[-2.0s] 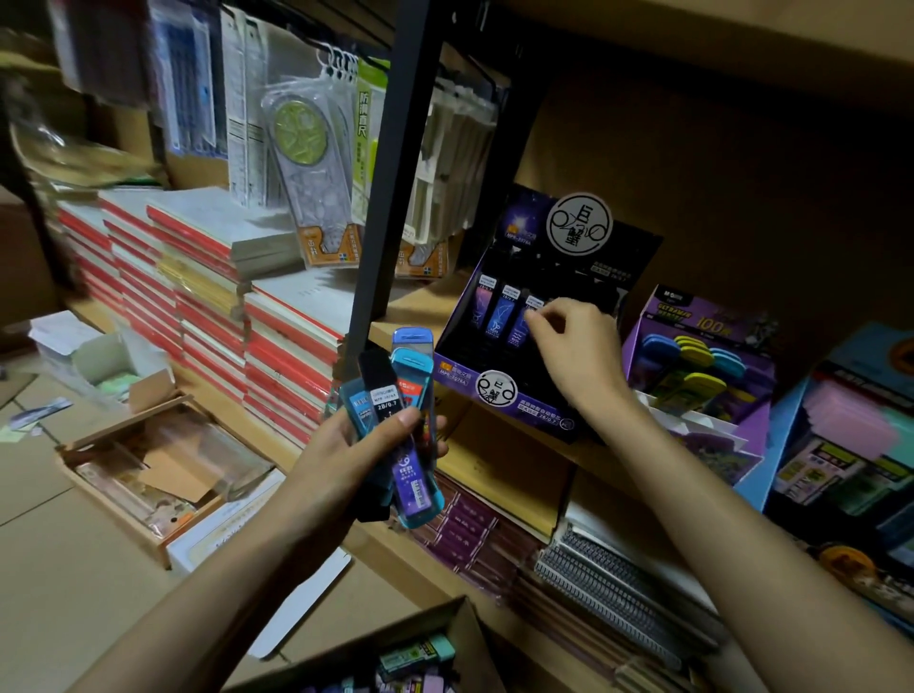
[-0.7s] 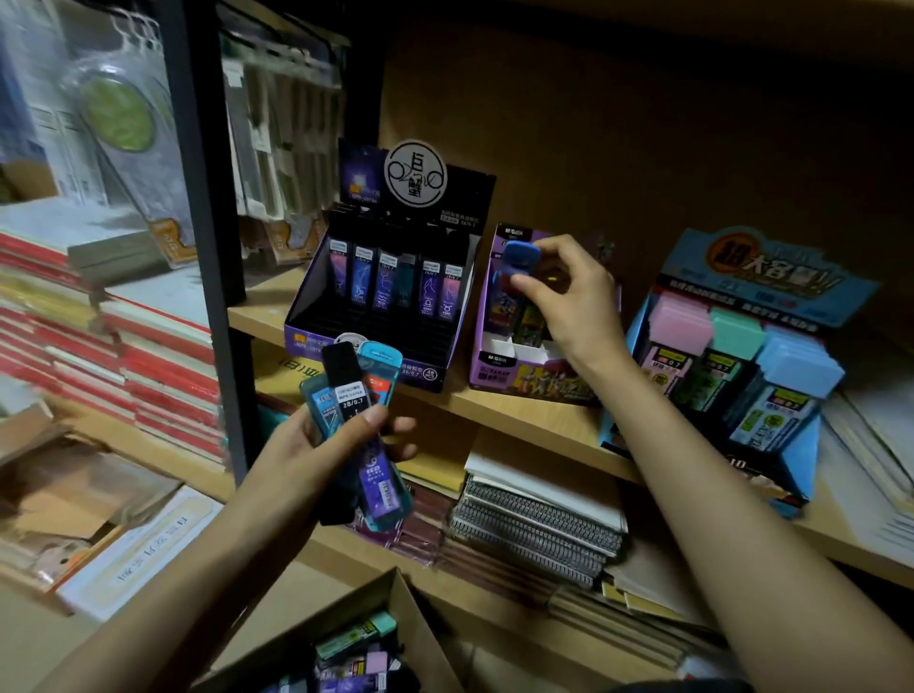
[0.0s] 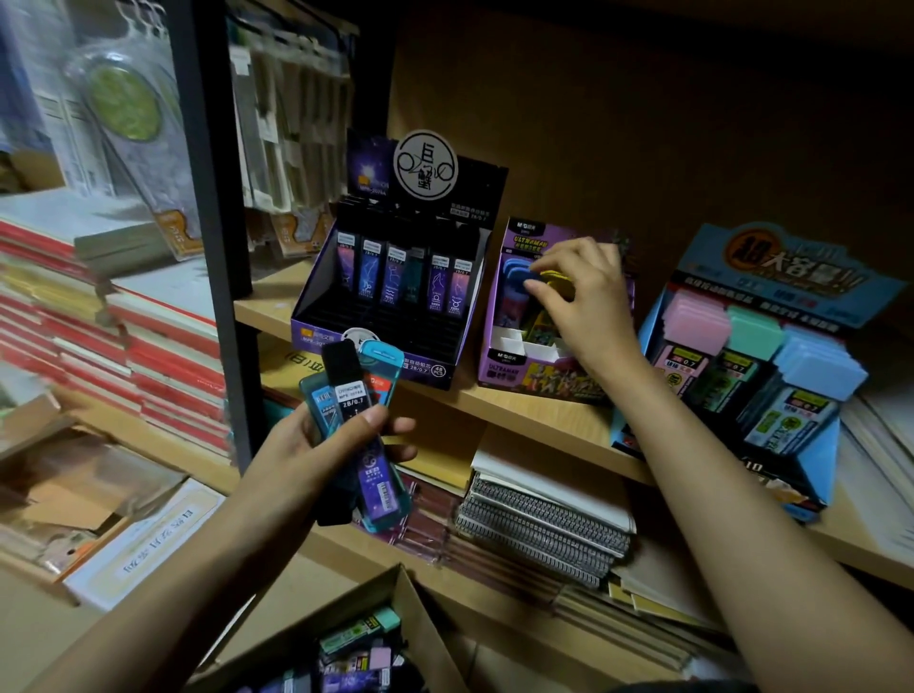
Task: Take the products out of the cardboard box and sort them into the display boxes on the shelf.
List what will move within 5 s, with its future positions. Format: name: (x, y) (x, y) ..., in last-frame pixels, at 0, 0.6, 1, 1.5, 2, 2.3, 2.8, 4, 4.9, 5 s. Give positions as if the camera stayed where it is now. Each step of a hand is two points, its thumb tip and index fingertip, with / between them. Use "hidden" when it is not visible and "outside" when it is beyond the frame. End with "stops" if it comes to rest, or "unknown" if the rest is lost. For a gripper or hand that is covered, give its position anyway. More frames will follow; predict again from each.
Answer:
teal lead case with red cartoon label: (378, 379) (399, 383) (449, 377) (630, 272) (590, 285) (582, 306) stops
purple lead tube with black cap: (361, 432) (385, 436) (403, 445) (394, 424) (385, 427) (387, 432) (377, 426) (437, 281) stops
teal lead case with red cartoon label: (328, 417) (350, 424) (369, 435) (368, 414) (361, 415) (360, 421) (342, 415) (257, 405) (347, 396) (382, 389)
blue-pink lead tube with black cap: hidden hidden hidden hidden hidden hidden hidden (254, 335) (290, 358) (320, 372)
left hand: (375, 418)/(387, 390) (404, 418)/(413, 397) (426, 428)/(435, 409) (412, 411)/(418, 399) (403, 417)/(406, 410) (405, 418)/(406, 409) (395, 412)/(396, 400) (264, 345)/(295, 356) (329, 380)/(343, 364) (358, 395)/(367, 378)
right hand: (526, 283)/(534, 263) (405, 364)/(411, 360) (463, 356)/(465, 367) (646, 246)/(660, 230) (590, 269)/(598, 243) (586, 303)/(592, 284) (403, 332)/(409, 322) (418, 235)/(425, 225) (405, 410)/(406, 396) (441, 384)/(445, 373)

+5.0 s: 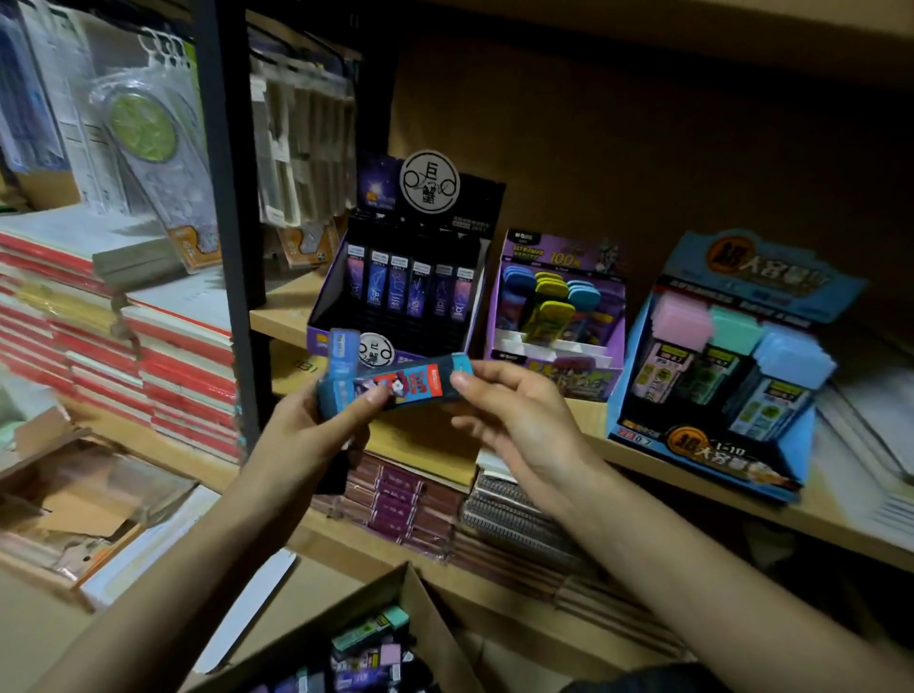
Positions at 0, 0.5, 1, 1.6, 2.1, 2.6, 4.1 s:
teal lead case with red cartoon label: (403, 384) (619, 290) (593, 302) (579, 319) (593, 334) hidden hidden
blue-pink lead tube with black cap: (343, 372) (420, 399) (413, 400) (409, 397) (404, 409) (468, 285) (442, 294)
left hand: (379, 391)/(384, 377) (426, 402)/(434, 417) (417, 402)/(431, 412) (411, 401)/(424, 410) (394, 393)/(402, 377) (398, 364)/(395, 329) (375, 362)/(372, 311)
right hand: (451, 381)/(454, 371) (643, 260)/(638, 246) (608, 274)/(605, 260) (583, 298)/(587, 264) (417, 465)/(416, 449) (493, 254)/(494, 234) (456, 248)/(456, 228)

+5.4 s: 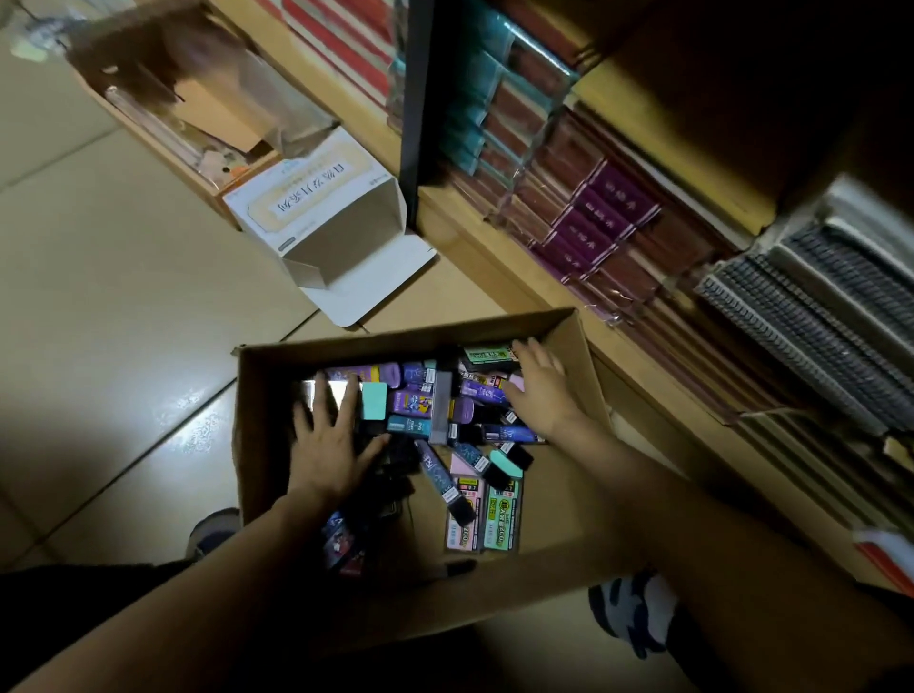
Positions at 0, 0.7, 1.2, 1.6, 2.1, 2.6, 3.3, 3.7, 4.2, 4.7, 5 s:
mint green lead case: (493, 357) (469, 423) (475, 452) (470, 467) (505, 465) (498, 442) (726, 361) outside hidden hidden outside
mint green lead case: (350, 400) (387, 451) (376, 458) (384, 456) (388, 460) (458, 436) (561, 315) outside hidden hidden hidden
dark blue lead tube with black cap: hidden hidden hidden hidden hidden hidden (631, 340) outside hidden hidden hidden
left hand: (387, 432)/(349, 374) (394, 465)/(371, 426) (392, 466)/(359, 463) (392, 450)/(394, 457) (398, 447)/(376, 437) (481, 403)/(495, 408) (657, 378)/(616, 328) outside unknown
right hand: (504, 377)/(515, 337) (479, 431)/(485, 419) (467, 452)/(499, 442) (462, 468)/(486, 450) (495, 467)/(504, 463) (483, 437)/(481, 424) (740, 344)/(720, 318) unknown

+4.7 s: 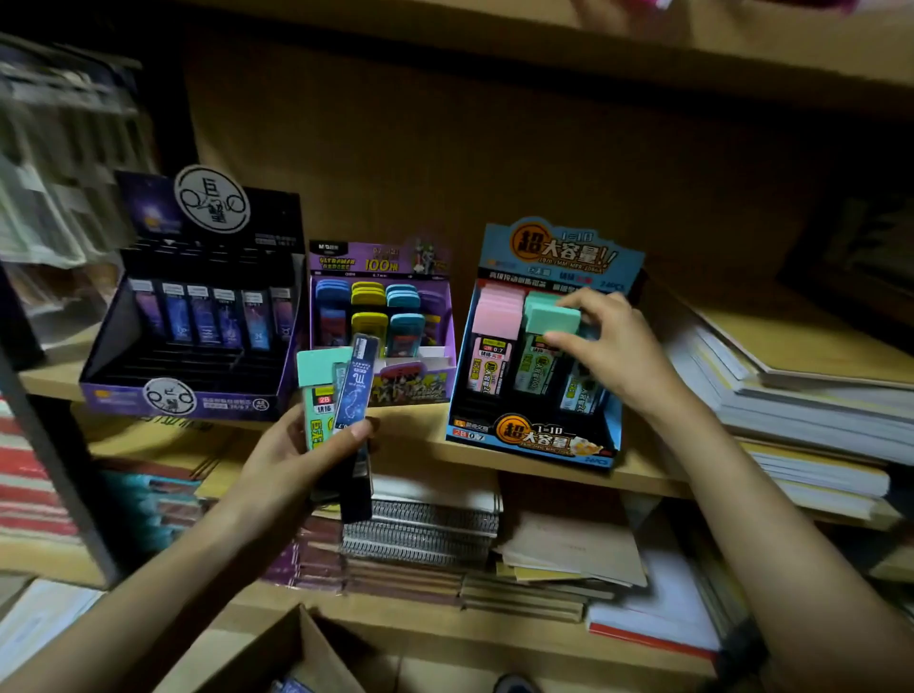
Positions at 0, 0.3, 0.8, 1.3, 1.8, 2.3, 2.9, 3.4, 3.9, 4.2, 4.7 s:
mint green lead case: (323, 399) (327, 405) (378, 426) (335, 427) (235, 431) (124, 432) (28, 425) (42, 425) (35, 424) outside outside
dark blue lead tube with black cap: (354, 409) (361, 414) (411, 437) (431, 418) (306, 474) (271, 377) (273, 305) (278, 319) stops
teal lead tube with black cap: (340, 390) (346, 396) (398, 422) (363, 457) (262, 455) (166, 445) (84, 447) (98, 444) (87, 438) (90, 439) (152, 286)
left hand: (363, 435)/(369, 402) (369, 438)/(372, 410) (418, 464)/(429, 431) (364, 431)/(379, 420) (269, 433)/(295, 422) (154, 407)/(192, 405) (55, 417)/(99, 395) (67, 414)/(108, 394) (62, 409)/(109, 394) outside/(51, 396) outside
right hand: (542, 337)/(547, 310) (554, 335)/(552, 310) (417, 419)/(418, 422) (418, 398)/(405, 393) (280, 470)/(304, 474) (302, 360)/(313, 348) (260, 280)/(257, 253) (275, 284)/(271, 259) (83, 476)/(103, 490) (124, 457)/(120, 458) (156, 233)/(163, 214)

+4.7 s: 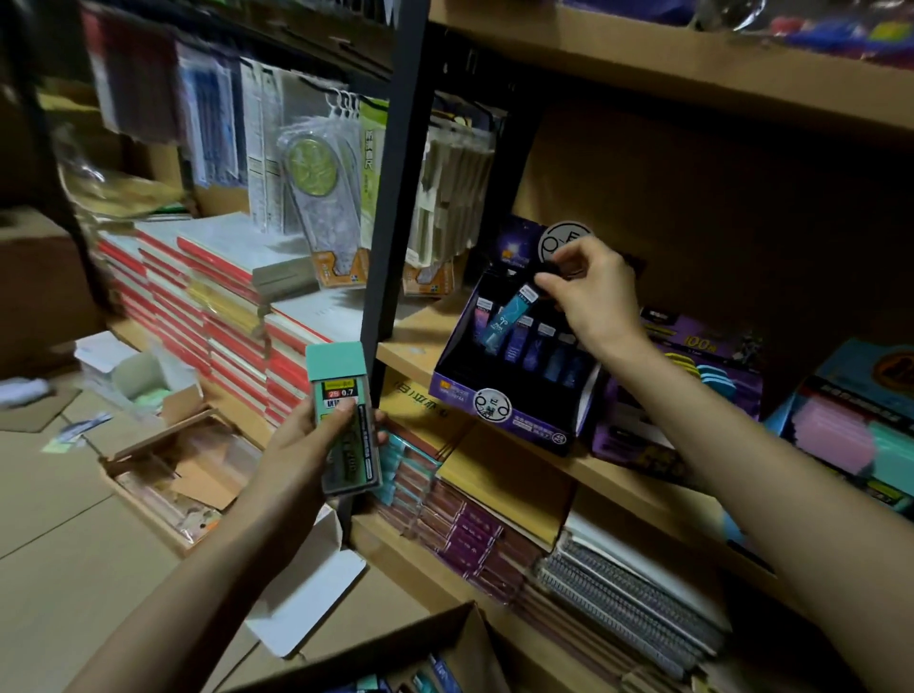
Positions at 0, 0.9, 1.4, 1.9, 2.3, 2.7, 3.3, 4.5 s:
mint green lead case: (343, 417) (358, 419) (410, 427) (582, 523) outside (895, 503) (879, 502) (880, 510)
teal lead tube with black cap: (511, 313) (479, 322) stops
dark green lead tube with black cap: hidden hidden hidden hidden (638, 545) (624, 532) (634, 536) (660, 511)
left hand: (347, 399)/(363, 387) (358, 399)/(369, 383) (419, 416)/(435, 404) (607, 525)/(611, 510) (660, 539)/(660, 545) (641, 518)/(648, 528) (651, 523)/(656, 527) (673, 513)/(684, 509)
right hand: (536, 274)/(545, 259) (481, 292)/(489, 281) (457, 440)/(459, 431) (628, 495)/(628, 495) outside outside outside (683, 475)/(682, 479)

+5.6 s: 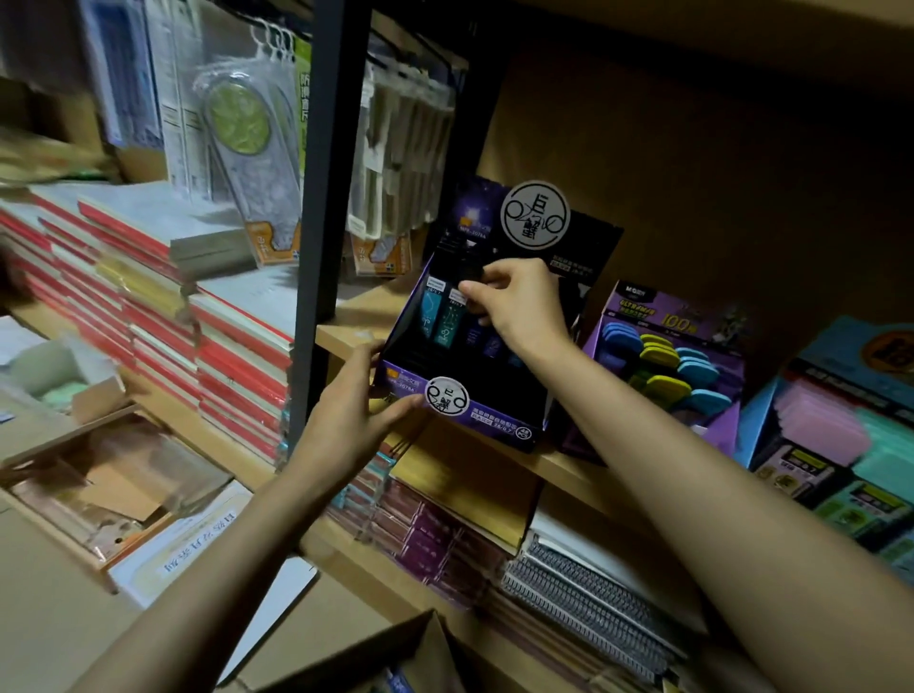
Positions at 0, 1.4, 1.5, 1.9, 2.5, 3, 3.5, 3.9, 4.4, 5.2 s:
dark green lead tube with black cap: (453, 313) hidden hidden hidden hidden hidden hidden hidden hidden (469, 335)
pink lead case: hidden outside outside outside outside outside outside outside outside (577, 646)
bunch of blue lead tubes: hidden hidden hidden hidden outside outside outside outside outside (471, 632)
left hand: (424, 394)/(394, 332) outside outside outside outside outside outside outside outside (501, 620)/(486, 580)
right hand: (459, 283)/(471, 281) outside outside outside outside outside outside outside outside (574, 646)/(560, 646)

